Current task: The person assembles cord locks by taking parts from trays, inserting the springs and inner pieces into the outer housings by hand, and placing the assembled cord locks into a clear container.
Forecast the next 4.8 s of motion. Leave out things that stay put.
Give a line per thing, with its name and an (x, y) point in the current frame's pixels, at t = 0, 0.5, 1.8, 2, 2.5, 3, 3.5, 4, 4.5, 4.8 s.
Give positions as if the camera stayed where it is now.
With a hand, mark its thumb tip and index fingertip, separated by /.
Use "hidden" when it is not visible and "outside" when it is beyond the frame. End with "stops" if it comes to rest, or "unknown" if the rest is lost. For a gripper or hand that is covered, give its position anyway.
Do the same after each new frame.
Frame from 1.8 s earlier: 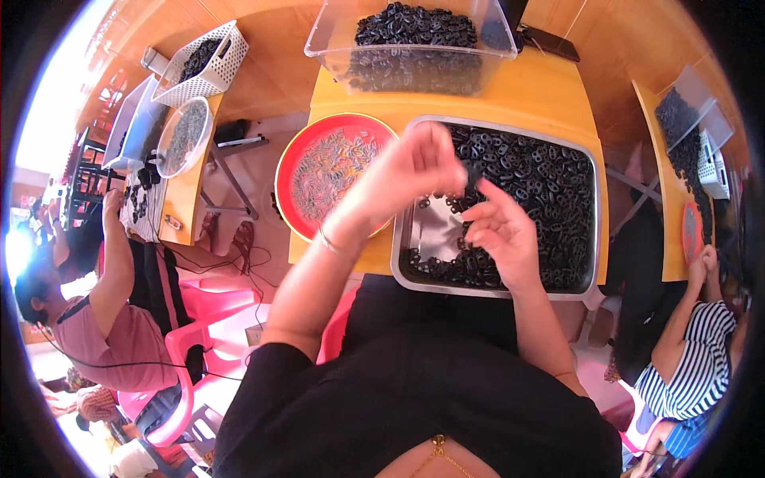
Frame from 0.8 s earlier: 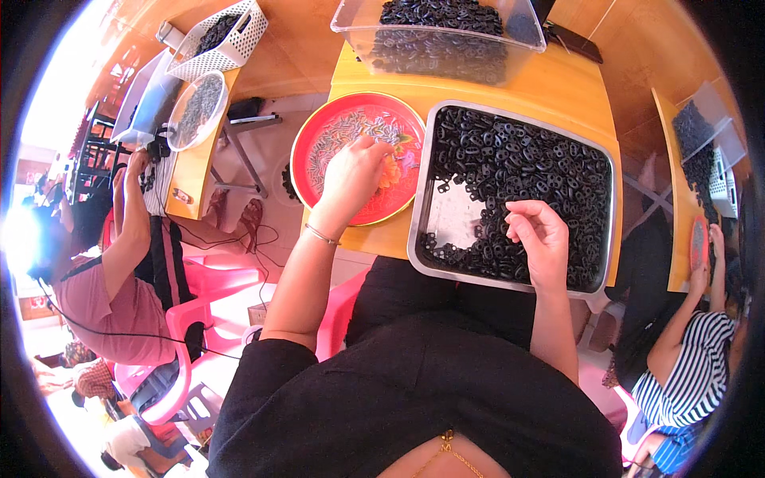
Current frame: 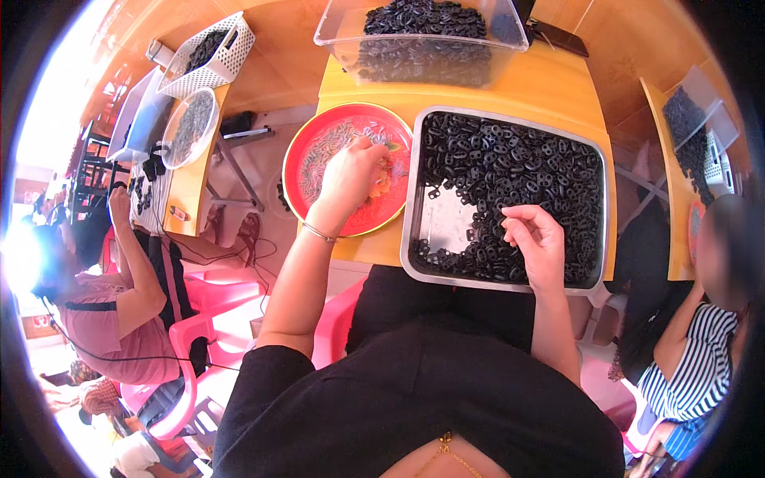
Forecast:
black plastic cord lock inner piece: hidden hidden hidden (455, 216) (476, 227) (474, 228) (477, 222) stops
small metal spring: hidden hidden hidden hidden hidden hidden (437, 211) (463, 220) stops
left hand: (379, 163)/(385, 155) (377, 175)/(379, 170) (376, 182)/(376, 177) (375, 180)/(373, 176) (380, 180)/(385, 175) (386, 179)/(386, 175) (434, 214)/(430, 206) (459, 219)/(453, 198) stops
right hand: (513, 220)/(509, 209) (511, 222)/(507, 212) (452, 214)/(454, 208) (463, 219)/(463, 215) (488, 226)/(488, 220) (487, 226)/(486, 221) (485, 224)/(485, 214) (480, 225)/(478, 209) (480, 225)/(479, 212) (479, 226)/(479, 216)

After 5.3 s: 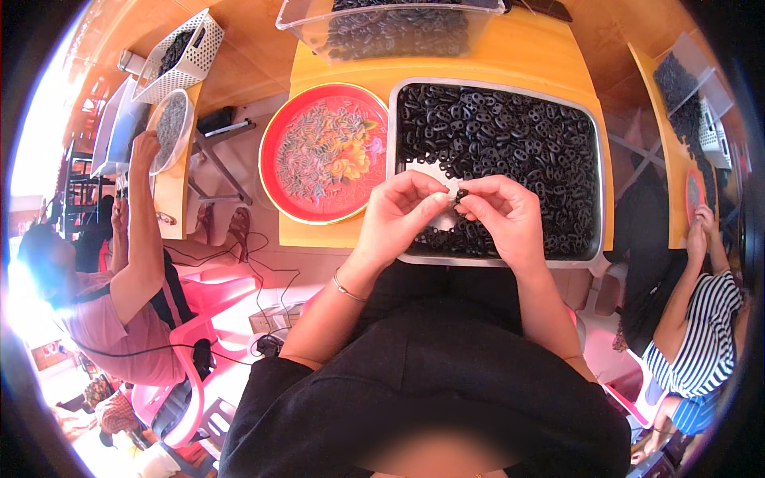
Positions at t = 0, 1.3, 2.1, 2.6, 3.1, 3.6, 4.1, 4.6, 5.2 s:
black plastic cord lock inner piece: (461, 195) (498, 189) (494, 193) (485, 198) (464, 196) (463, 197) (464, 196) (461, 200) (457, 207)
black plastic cord lock housing: hidden hidden (467, 203) (448, 205) (441, 195) (446, 200) (448, 203) stops
small metal spring: (454, 197) (495, 188) (490, 192) (480, 198) (460, 201) (460, 203) (459, 202) hidden hidden
left hand: (446, 195)/(446, 188) (468, 214)/(471, 201) (461, 209)/(464, 196) (455, 212)/(456, 197) (442, 197)/(450, 177) (443, 206)/(445, 185) (444, 209)/(446, 187) stops
right hand: (470, 198)/(468, 185) (506, 190)/(507, 177) (499, 197)/(500, 183) (491, 201)/(491, 187) (475, 207)/(473, 192) (472, 206)/(472, 194) (473, 205)/(474, 196) (468, 210)/(471, 199) (463, 209)/(468, 200)

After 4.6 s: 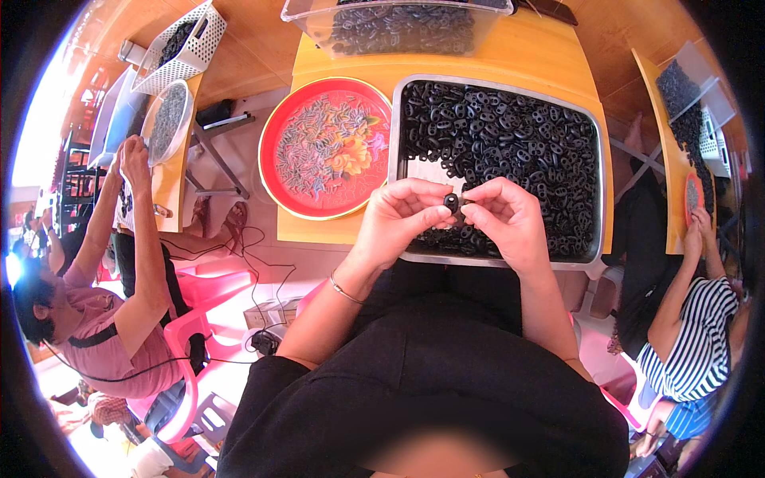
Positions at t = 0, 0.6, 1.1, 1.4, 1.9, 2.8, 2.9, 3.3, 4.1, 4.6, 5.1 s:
black plastic cord lock inner piece: (464, 197) (460, 204) (460, 207) (457, 208) (457, 212) (456, 204) (456, 204) (458, 206) hidden hidden hidden
black plastic cord lock housing: (451, 202) (453, 204) (454, 207) (453, 208) (452, 212) (451, 204) (451, 204) (455, 206) (454, 211) (453, 212) (456, 218)
left hand: (447, 208)/(450, 188) (448, 210)/(451, 189) (449, 212)/(452, 193) (449, 213)/(452, 195) (448, 216)/(452, 201) (443, 205)/(446, 195) (443, 205)/(447, 196) (446, 208)/(451, 193) (443, 206)/(440, 203) (442, 210)/(439, 207) (445, 213)/(434, 204)
right hand: (471, 208)/(473, 197) (466, 206)/(471, 197) (467, 208)/(473, 200) (464, 209)/(469, 203) (463, 214)/(469, 208) (467, 205)/(465, 197) (465, 205)/(464, 197) (468, 210)/(465, 188) (458, 222)/(454, 194) (456, 222)/(454, 198) (456, 231)/(452, 198)

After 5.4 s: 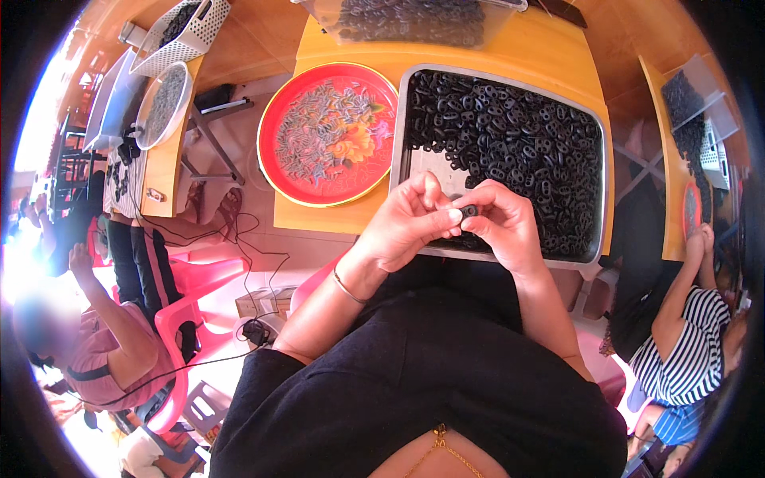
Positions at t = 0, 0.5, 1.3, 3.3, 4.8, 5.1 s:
black plastic cord lock housing: (469, 213) (479, 198) hidden hidden hidden hidden
left hand: (455, 206)/(435, 199) (468, 188)/(448, 179) (361, 111)/(369, 105) (358, 135)/(355, 132) (388, 163)/(386, 157) (389, 165)/(389, 158)
right hand: (464, 224)/(460, 201) (471, 212)/(472, 178) (505, 185)/(500, 169) (503, 190)/(496, 180) (558, 17)/outside (555, 13)/outside

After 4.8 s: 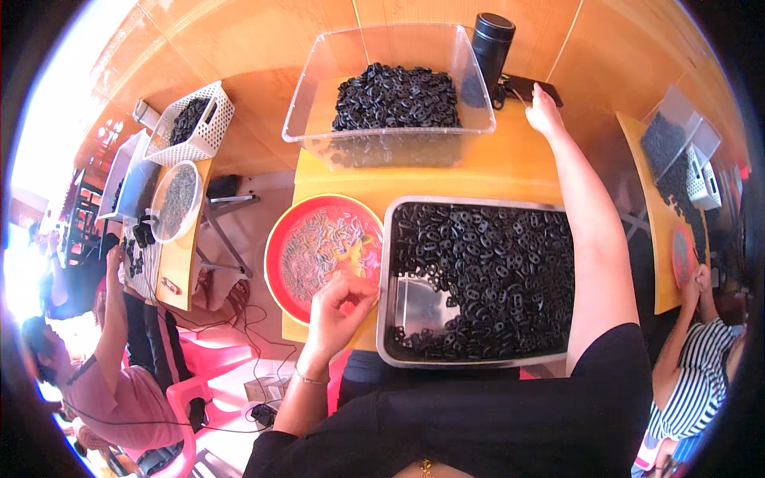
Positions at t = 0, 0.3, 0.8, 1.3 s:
small metal spring: (379, 294) (378, 295) (389, 298) (407, 311)
left hand: (374, 295)/(372, 290) (375, 296)/(374, 291) (386, 302)/(384, 296) (405, 313)/(402, 307)
right hand: (531, 103)/(536, 79) (528, 98)/(530, 77) (544, 101)/(543, 81) (543, 161)/(539, 142)

